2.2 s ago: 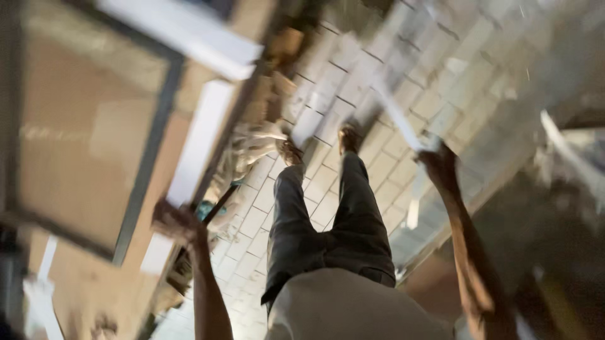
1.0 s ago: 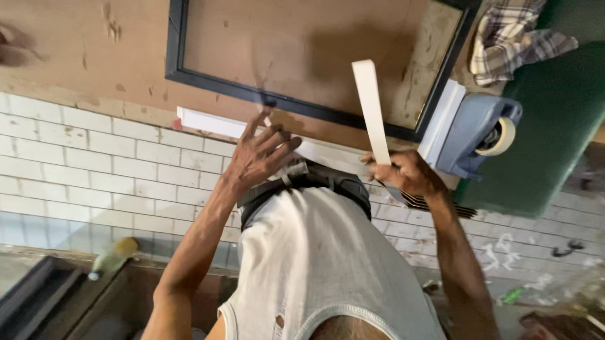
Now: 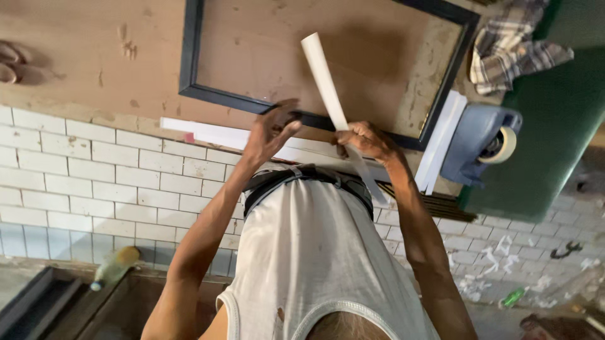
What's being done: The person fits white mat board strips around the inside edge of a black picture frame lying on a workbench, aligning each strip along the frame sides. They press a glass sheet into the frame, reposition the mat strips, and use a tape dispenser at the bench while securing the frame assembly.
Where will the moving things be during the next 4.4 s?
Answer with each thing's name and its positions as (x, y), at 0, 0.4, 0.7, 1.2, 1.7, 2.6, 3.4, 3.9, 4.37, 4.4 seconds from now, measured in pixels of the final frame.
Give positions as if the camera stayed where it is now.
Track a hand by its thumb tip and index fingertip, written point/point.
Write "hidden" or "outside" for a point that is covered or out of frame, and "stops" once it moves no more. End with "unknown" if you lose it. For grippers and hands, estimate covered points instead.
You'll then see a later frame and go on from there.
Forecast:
long white mat strip: (340, 121) (270, 107) (258, 90) (325, 67) outside hidden hidden (480, 40) stops
long white mat strip: (274, 143) (274, 143) (274, 143) (274, 143) (274, 143) (285, 144) (278, 138) (293, 111) (309, 110) (308, 110)
left hand: (297, 126)/(293, 109) (239, 83)/(240, 88) (202, 77)/(201, 84) (172, 50)/(167, 53) outside (286, 148)/(288, 138) (284, 143)/(284, 129) (273, 103)/(276, 102) (235, 90)/(230, 84) (233, 91)/(227, 84)
right hand: (339, 141)/(333, 145) (353, 142)/(353, 147) (396, 141)/(395, 137) (431, 114)/(432, 107) (451, 41)/(465, 37) (380, 164)/(383, 156) (377, 162)/(383, 159) (415, 132)/(419, 126) (408, 133)/(413, 128) (406, 133)/(412, 128)

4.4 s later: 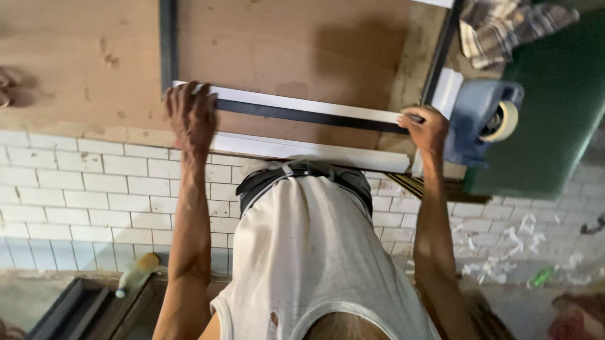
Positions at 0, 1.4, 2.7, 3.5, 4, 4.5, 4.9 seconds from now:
short white mat strip: hidden (425, 122) (418, 128) (385, 150) (368, 129) (365, 134) (368, 123)
left hand: (214, 92)/(208, 86) (332, 105)/(339, 99) (416, 154)/(418, 151) (411, 129)/(409, 123) (389, 108)/(386, 103) (387, 113)/(384, 108) (387, 100)/(383, 97)
right hand: (400, 118)/(406, 112) (414, 173)/(427, 167) (411, 180)/(416, 172) (468, 160)/(467, 157) (466, 172)/(467, 168) (456, 174)/(458, 173) (454, 178)/(464, 173)

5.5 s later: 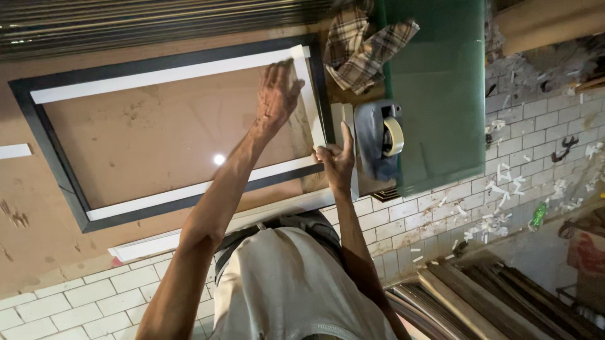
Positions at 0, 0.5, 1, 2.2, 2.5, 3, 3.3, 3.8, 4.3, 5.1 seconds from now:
left hand: (305, 77)/(292, 53) (309, 91)/(307, 68) (311, 90)/(308, 64) stops
right hand: (318, 150)/(344, 124) (322, 154)/(345, 132) (341, 123)/(340, 114) (303, 51)/(303, 45) (299, 52)/(298, 45) (302, 58)/(299, 32) (299, 53)/(306, 14) (298, 51)/(318, 24) (316, 57)/(324, 31) (300, 49)/(330, 21)

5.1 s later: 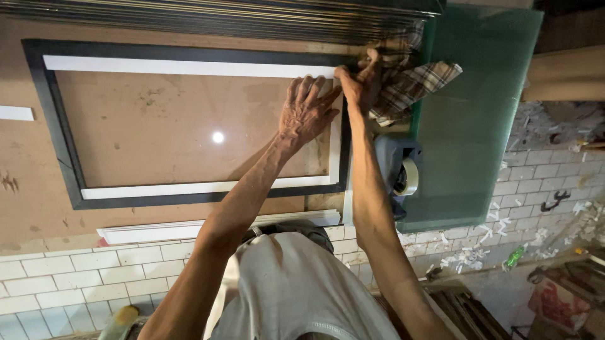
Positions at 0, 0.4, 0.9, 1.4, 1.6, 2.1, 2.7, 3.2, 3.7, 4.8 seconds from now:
left hand: (339, 111)/(340, 84) (337, 110)/(338, 87) (336, 111)/(337, 87) (337, 110)/(338, 82) (338, 108)/(336, 78) (331, 195)/(337, 191) (248, 177)/(267, 169) (60, 168)/(63, 181) (56, 177)/(49, 176) (185, 176)/(191, 167)
right hand: (334, 62)/(373, 41) (330, 60)/(378, 41) (345, 53)/(375, 36) (367, 127)/(385, 95) (361, 147)/(374, 122) (342, 213)/(357, 194) (328, 204)/(342, 180) (332, 184)/(341, 165) (316, 179)/(321, 162) (349, 232)/(352, 224)

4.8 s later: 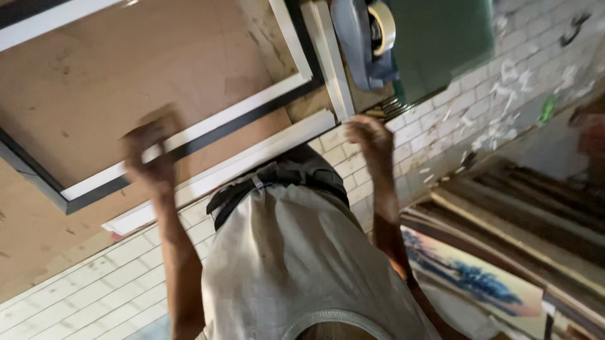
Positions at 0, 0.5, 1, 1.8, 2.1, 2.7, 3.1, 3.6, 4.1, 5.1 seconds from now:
short white mat strip: (288, 33) (288, 33) (288, 33) (288, 33) outside outside (277, 8) (278, 6) (283, 21) (276, 7)
left hand: (154, 138)/(156, 128) (279, 126)/(283, 123) (263, 103)/(266, 96) (254, 116)/(257, 107) (256, 115)/(260, 108) outside (257, 20)/outside outside outside (257, 77)/(288, 39)
right hand: (351, 128)/(351, 120) (349, 121)/(353, 112) (384, 69)/(380, 62) (373, 91)/(372, 89) (372, 83)/(374, 84) (355, 110)/(377, 85) (347, 111)/(373, 80) (296, 102)/(297, 59) (309, 100)/(327, 68) (313, 101)/(320, 78)

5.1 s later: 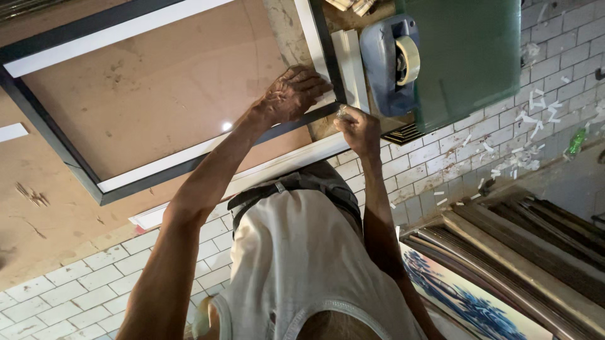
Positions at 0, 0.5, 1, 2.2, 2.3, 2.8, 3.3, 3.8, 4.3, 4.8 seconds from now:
left hand: (287, 100)/(320, 66) (296, 99)/(321, 69) (316, 100)/(326, 84) (316, 99)/(331, 89) (318, 98)/(334, 90) (316, 101)/(325, 97) (324, 99)/(326, 96) (323, 102)/(326, 90) (331, 109)/(327, 85) (332, 109)/(329, 82)
right hand: (336, 121)/(346, 100) (332, 113)/(351, 81) (330, 108)/(342, 85) (328, 100)/(343, 84) (327, 99)/(344, 84) (327, 101)/(347, 87) (358, 147)/(372, 133) (353, 154)/(360, 139) (418, 116)/(424, 107) (406, 98)/(402, 97)

